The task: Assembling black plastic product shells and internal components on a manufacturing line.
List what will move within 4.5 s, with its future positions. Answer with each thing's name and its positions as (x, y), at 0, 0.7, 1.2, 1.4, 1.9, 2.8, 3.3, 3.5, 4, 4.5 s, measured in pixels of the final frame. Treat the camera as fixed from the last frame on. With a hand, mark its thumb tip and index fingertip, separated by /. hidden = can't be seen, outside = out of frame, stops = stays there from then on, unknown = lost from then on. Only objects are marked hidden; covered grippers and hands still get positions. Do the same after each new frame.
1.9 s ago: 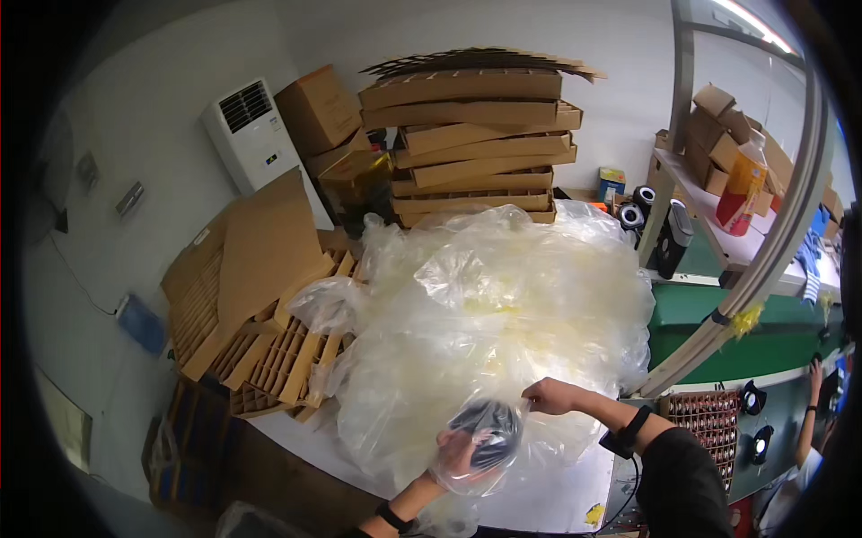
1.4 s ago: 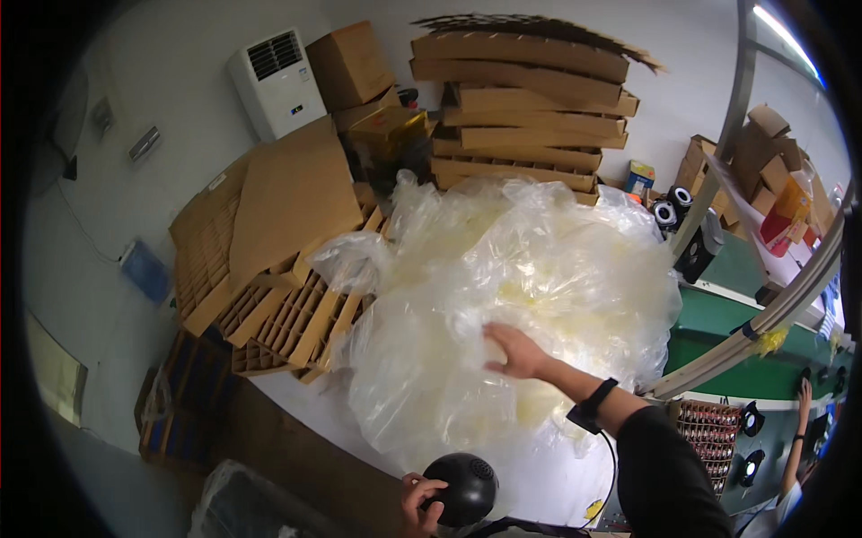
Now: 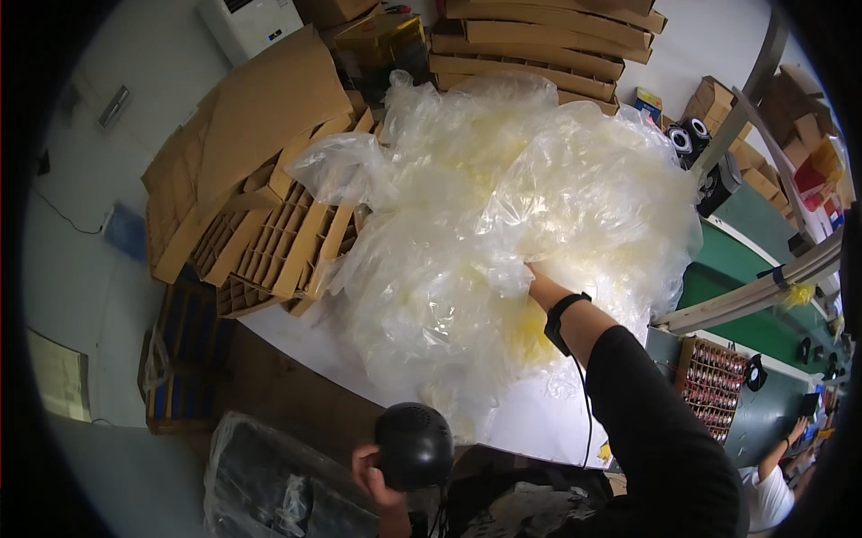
black plastic shell half with speaker mount: (414, 447) (609, 485) (683, 509) (699, 500) (704, 450) (710, 430) (711, 434) (702, 436) (707, 413) (728, 403)
strip of clear tape: hidden hidden (682, 506) (707, 504) (718, 453) (726, 437) (722, 438) (716, 439) (708, 421) (724, 428)
left hand: (368, 470)/(376, 448) (592, 517)/(592, 488) (687, 488)/(689, 477) (696, 477)/(696, 467) (699, 441)/(700, 427) (703, 424)/(703, 409) (707, 427)/(705, 411) (703, 414)/(702, 401) (712, 397)/(705, 387) (729, 395)/(720, 375)
right hand: (487, 265)/(478, 256) (640, 489)/(637, 428) (708, 505)/(709, 491) (709, 512)/(717, 507) (715, 472)/(720, 469) (719, 461)/(727, 456) (715, 456)/(721, 459) (707, 459)/(713, 460) (697, 441)/(703, 445) (719, 440)/(725, 447)

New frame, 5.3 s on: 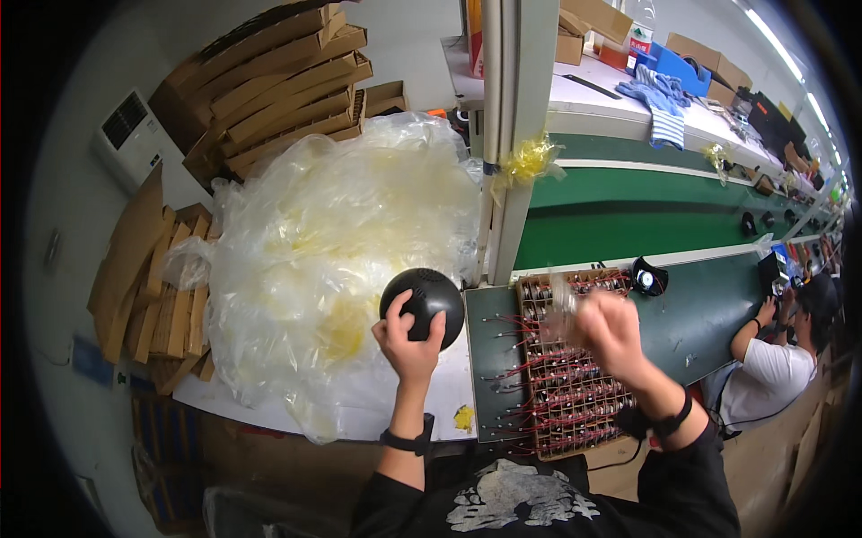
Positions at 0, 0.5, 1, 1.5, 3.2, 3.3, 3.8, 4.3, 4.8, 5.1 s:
black plastic shell half with speaker mount: (423, 308) (446, 361) (484, 422) (487, 428) (429, 374) (430, 372) (456, 366) (462, 376) (468, 372) (465, 383)
black plastic shell half: hidden hidden (575, 324) (590, 270) (485, 359) (487, 358) (604, 289) (608, 218) (619, 203) (619, 203)
strip of clear tape: (560, 307) (532, 167) hidden hidden hidden hidden hidden hidden hidden hidden
left hand: (440, 315)/(410, 294) (418, 364)/(406, 330) (446, 374)/(479, 362) (456, 382)/(462, 408) (385, 353)/(406, 345) (388, 353)/(408, 345) (469, 354)/(487, 348) (454, 401)/(459, 359) (473, 393)/(455, 353) (476, 404)/(449, 366)
right hand: (578, 308)/(578, 335) (525, 178)/(540, 222) (529, 418)/(508, 348) (603, 276)/(588, 267) (527, 182)/(541, 183) (527, 190)/(541, 192) (520, 375)/(530, 318) (590, 223)/(614, 226) (561, 294)/(560, 288) (530, 296)/(531, 293)

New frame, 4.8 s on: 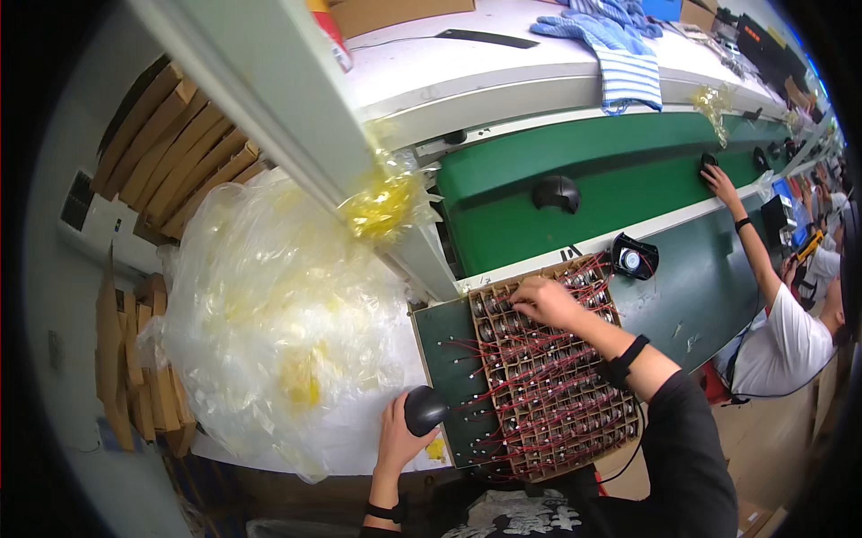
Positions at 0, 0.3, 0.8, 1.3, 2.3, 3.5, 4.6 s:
black plastic shell half with speaker mount: (424, 410) (421, 424) (400, 461) (449, 533) (389, 449) (451, 464) (471, 488)
small wired speaker driver: hidden hidden (491, 291) (563, 377) (505, 468) (430, 476) (472, 476)
left hand: (434, 430)/(406, 394) (436, 444)/(403, 407) (350, 462)/(408, 427) (383, 518)/(455, 487) (357, 447)/(396, 432) (403, 448)/(453, 434) (443, 457)/(489, 449)
right hand: (517, 305)/(515, 297) (485, 307)/(486, 303) (492, 299)/(492, 289) (585, 381)/(556, 347) (519, 480)/(512, 452) (449, 487)/(440, 467) (499, 469)/(497, 441)

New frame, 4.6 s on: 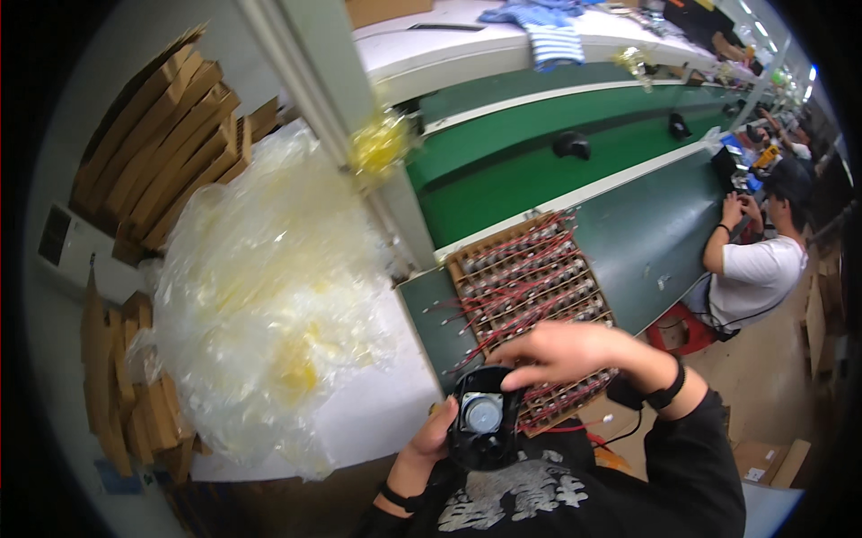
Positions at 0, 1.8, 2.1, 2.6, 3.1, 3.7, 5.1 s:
left hand: (451, 393)/(493, 386) (456, 485)/(464, 458) outside/(431, 528) outside (516, 528)/(509, 534) (517, 509)/(515, 513) outside
right hand: (508, 381)/(499, 363) (548, 292)/(526, 296) outside outside (490, 519)/(484, 528) (490, 491)/(482, 491) outside

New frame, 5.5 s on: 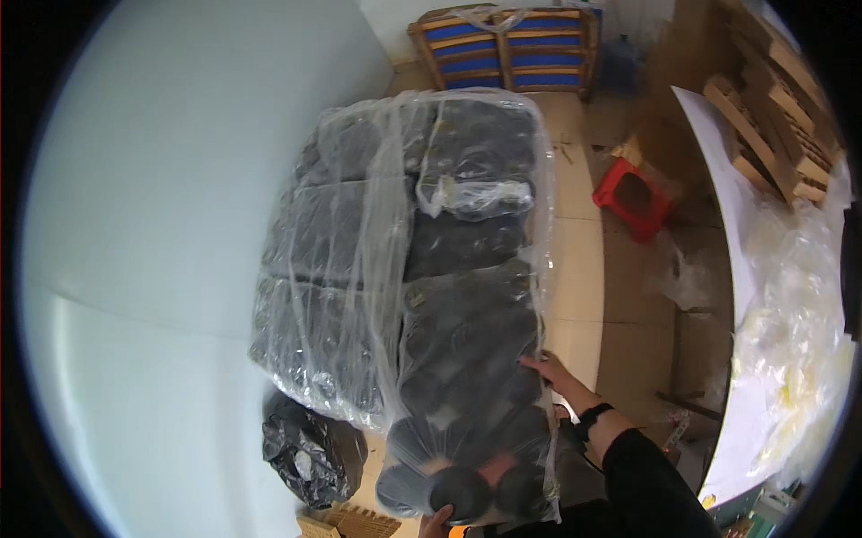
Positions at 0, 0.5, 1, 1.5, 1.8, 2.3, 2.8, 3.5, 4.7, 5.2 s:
plastic-wrapped pack of black shells: (469, 397) (483, 386) (635, 336) (805, 326) (783, 342) (760, 375) (801, 332) stops
left hand: (447, 508)/(451, 500) (439, 500)/(441, 495) (491, 469)/(504, 454) (758, 391)/(765, 371) (758, 378)/(738, 358) (675, 400)/(670, 382) (487, 439)/(500, 422) (480, 412)/(491, 404) (485, 382)/(492, 382) (494, 401)/(505, 392)
right hand: (525, 355)/(531, 351) (499, 358)/(508, 337) (737, 418)/(761, 344) unknown

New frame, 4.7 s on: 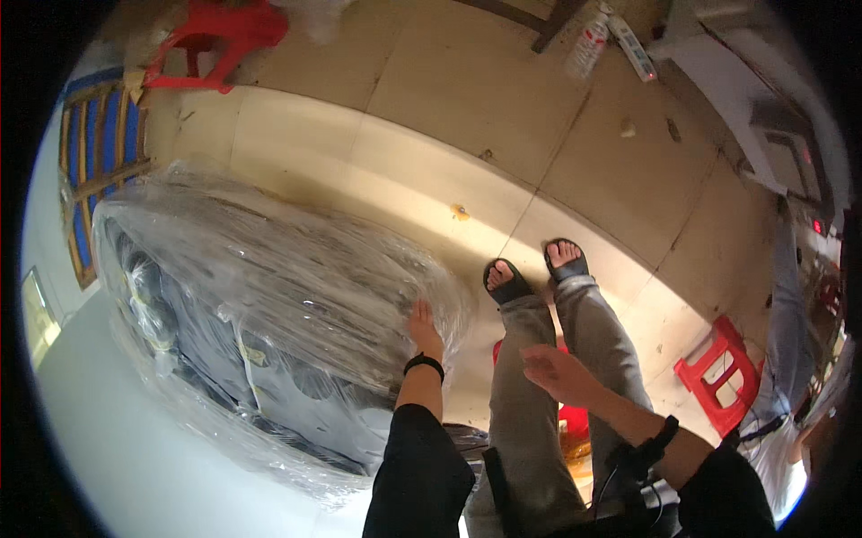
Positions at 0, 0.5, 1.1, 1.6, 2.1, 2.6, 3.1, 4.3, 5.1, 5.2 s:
left hand: (408, 315)/(418, 300) (441, 312)/(438, 288) (541, 354)/(539, 333) outside/(521, 514) unknown
right hand: (531, 373)/(532, 356) (543, 359)/(544, 340) (513, 401)/(508, 379) unknown

